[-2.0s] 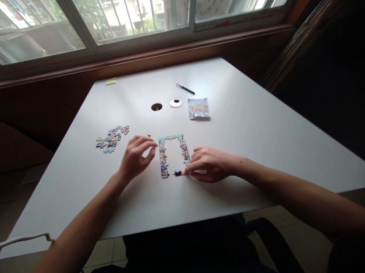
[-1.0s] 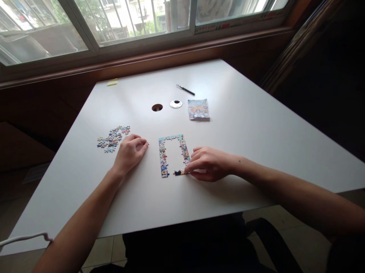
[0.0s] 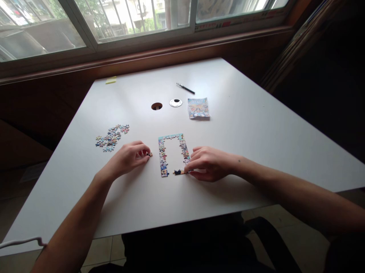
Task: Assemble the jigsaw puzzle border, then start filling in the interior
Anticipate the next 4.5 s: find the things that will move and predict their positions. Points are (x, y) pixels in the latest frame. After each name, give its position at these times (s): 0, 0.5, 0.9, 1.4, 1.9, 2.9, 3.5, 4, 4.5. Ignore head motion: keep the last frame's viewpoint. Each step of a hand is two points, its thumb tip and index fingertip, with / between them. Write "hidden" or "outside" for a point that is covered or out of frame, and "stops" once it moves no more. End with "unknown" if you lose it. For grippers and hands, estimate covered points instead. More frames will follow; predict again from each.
dark blue and tan edge piece: (151, 155) (165, 164) (172, 172) stops
left hand: (148, 157)/(150, 156) (161, 165)/(165, 165) (168, 175)/(171, 176) (167, 175)/(171, 175) (164, 175)/(168, 175) (167, 175)/(169, 177) (167, 176)/(171, 178) (165, 175)/(173, 177) (165, 176)/(165, 181)

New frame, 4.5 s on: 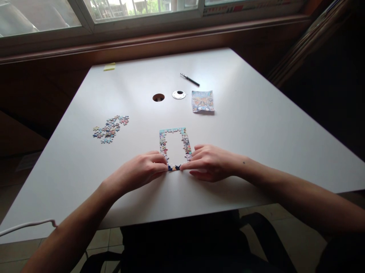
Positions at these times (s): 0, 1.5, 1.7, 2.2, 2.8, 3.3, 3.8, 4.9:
pile of loose puzzle pieces: (111, 129) (111, 129) (111, 129) (111, 129) (111, 129) (111, 129) (110, 126) (120, 131)
left hand: (166, 170)/(166, 176) (165, 170)/(168, 172) (165, 170)/(170, 172) (167, 166)/(169, 147) (168, 170)/(166, 133) (166, 161)/(163, 132) (128, 129)/(101, 116) (126, 130)/(121, 117)
right hand: (193, 172)/(183, 172) (186, 175)/(175, 170) (185, 175)/(176, 171) (192, 158)/(186, 143) (192, 166)/(186, 140) (193, 163)/(186, 139) (190, 152)/(188, 135) (189, 148)/(190, 133)

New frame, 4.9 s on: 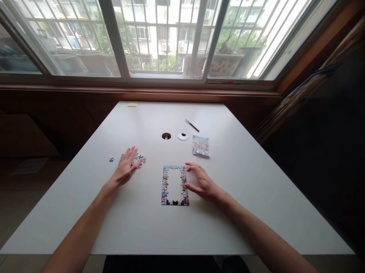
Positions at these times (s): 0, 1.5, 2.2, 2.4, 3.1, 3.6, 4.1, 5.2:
pile of loose puzzle pieces: (135, 161) (143, 164) (137, 167) (139, 166) (135, 164) stops
light blue puzzle piece: hidden hidden hidden hidden (127, 181) (140, 184) (147, 179) (153, 185)
left hand: (139, 161)/(137, 148) (142, 172)/(145, 170) (137, 167)/(139, 161) (140, 170)/(141, 158) (131, 172)/(136, 161) (141, 180)/(142, 167) (145, 181)/(144, 180) (150, 186)/(151, 188)

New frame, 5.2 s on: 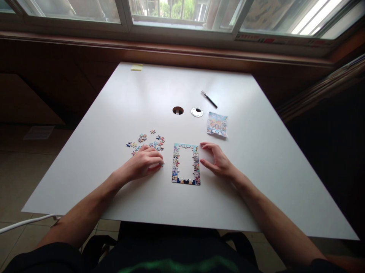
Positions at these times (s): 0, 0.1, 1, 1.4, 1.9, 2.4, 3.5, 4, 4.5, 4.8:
light blue puzzle piece: (163, 164) (163, 164) (164, 164) (177, 172) (183, 175) (185, 172) (184, 149) stops
left hand: (160, 165)/(161, 166) (160, 165)/(161, 167) (160, 163)/(162, 166) (173, 174)/(176, 176) (178, 179)/(180, 182) (178, 177)/(179, 180) (170, 169)/(169, 172) stops
right hand: (201, 161)/(203, 149) (201, 161)/(203, 149) (201, 161)/(203, 149) (188, 180)/(188, 171) (186, 180)/(186, 176) (189, 175)/(188, 172) (185, 150)/(186, 147) stops

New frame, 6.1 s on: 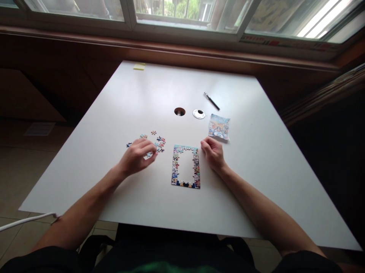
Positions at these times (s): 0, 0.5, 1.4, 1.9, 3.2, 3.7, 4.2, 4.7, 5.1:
blue patterned puzzle piece: hidden hidden (147, 155) (153, 160) stops
left hand: (155, 154)/(155, 156) (153, 152)/(157, 146) (145, 143)/(148, 143) (152, 159)/(151, 154) (147, 151)/(150, 150) (147, 150)/(152, 142) (135, 140)/(141, 135) (135, 145)/(137, 144) (135, 149)/(139, 147)

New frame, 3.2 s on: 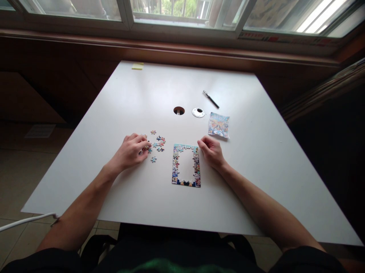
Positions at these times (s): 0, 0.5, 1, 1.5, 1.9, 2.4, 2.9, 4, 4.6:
multicolored puzzle piece: hidden hidden hidden (136, 144) (137, 146) (165, 157) (174, 170) (180, 161) (191, 150)
left hand: (146, 151)/(150, 149) (147, 150)/(152, 141) (135, 140)/(140, 135) (135, 145)/(136, 144) (135, 149)/(139, 147) (161, 157)/(160, 154) (173, 172)/(171, 170) (173, 171)/(169, 164) (171, 168)/(168, 166)
right hand: (199, 141)/(203, 149) (199, 141)/(203, 148) (198, 141)/(203, 148) (198, 141)/(203, 149) (198, 141)/(203, 148) (190, 154)/(193, 156) (179, 172)/(179, 171) (185, 162)/(184, 162) (191, 150)/(191, 151)

